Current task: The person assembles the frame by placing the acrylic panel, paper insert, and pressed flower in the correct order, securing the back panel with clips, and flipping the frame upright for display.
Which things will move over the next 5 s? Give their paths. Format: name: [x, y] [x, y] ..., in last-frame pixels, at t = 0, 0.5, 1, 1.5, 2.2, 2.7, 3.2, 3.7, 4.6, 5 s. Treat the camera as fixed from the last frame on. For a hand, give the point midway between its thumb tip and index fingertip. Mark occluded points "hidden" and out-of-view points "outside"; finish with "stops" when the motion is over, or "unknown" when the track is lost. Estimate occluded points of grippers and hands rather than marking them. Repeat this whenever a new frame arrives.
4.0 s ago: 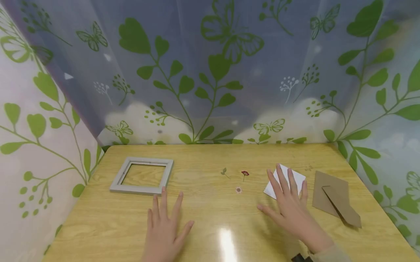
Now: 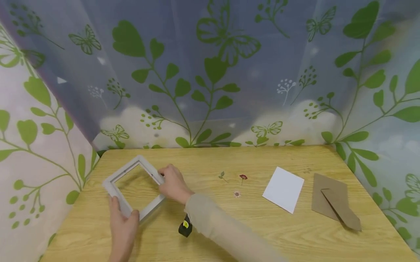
white picture frame: [136, 189] [157, 179] [186, 171] [219, 177] [234, 216] [232, 231] [233, 236] [234, 236] [235, 241] [236, 241]
left hand: [127, 199] [143, 186] [170, 179] [198, 183] [216, 218] [216, 232] [218, 238] [215, 215] [214, 214] [200, 192]
right hand: [163, 177] [180, 169] [207, 167] [240, 178] [253, 217] [251, 232] [253, 237] [252, 208] stops

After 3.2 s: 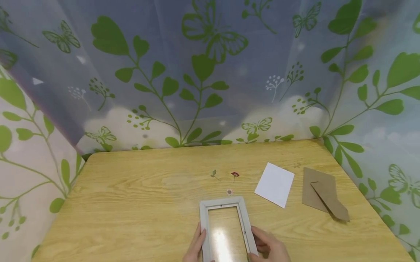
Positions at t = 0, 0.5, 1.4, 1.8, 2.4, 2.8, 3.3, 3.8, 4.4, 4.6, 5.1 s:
left hand: [211, 238] [208, 215] [207, 214] [192, 192] [188, 190] [177, 183] [180, 182] [177, 183] [168, 184] [167, 181] [175, 181]
right hand: [246, 234] [244, 206] stops

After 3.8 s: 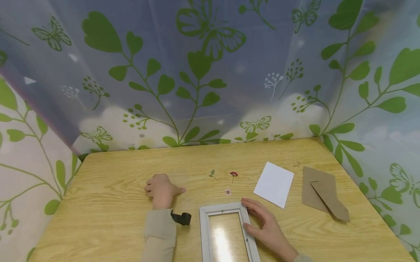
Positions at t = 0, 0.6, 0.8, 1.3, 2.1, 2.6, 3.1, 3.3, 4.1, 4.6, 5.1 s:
clear acrylic panel: [175, 187] [173, 188] [172, 189] [181, 193] [223, 232] [227, 238] stops
left hand: [174, 183] [166, 184] [164, 181] [172, 182] [211, 222] [215, 227] [219, 224] [219, 224] [218, 220] [219, 225] [233, 247]

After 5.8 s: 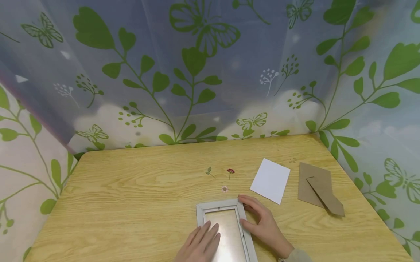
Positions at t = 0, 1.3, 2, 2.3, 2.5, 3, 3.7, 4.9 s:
left hand: [222, 244] [222, 239] [210, 227] [209, 225] stops

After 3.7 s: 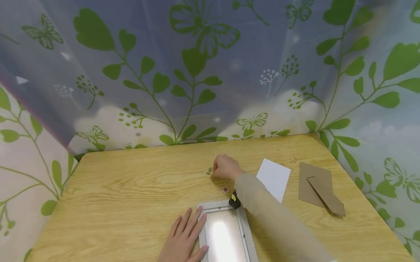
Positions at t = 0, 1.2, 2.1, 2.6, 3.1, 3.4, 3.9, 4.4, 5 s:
green pressed leaf sprig: [209, 171] [211, 167] [212, 206] [215, 222] stops
right hand: [213, 174] [222, 167] [219, 208] [224, 221] [223, 222] [221, 210] [228, 175] [233, 174] [236, 171]

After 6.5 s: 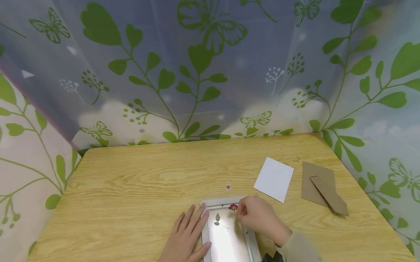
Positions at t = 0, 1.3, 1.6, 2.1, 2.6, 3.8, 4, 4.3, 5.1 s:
red pressed flower with stem: [233, 207] [231, 226] stops
right hand: [239, 213] [240, 232] [241, 232] [239, 233] [239, 231] [229, 176] [227, 179] [226, 183] [227, 185]

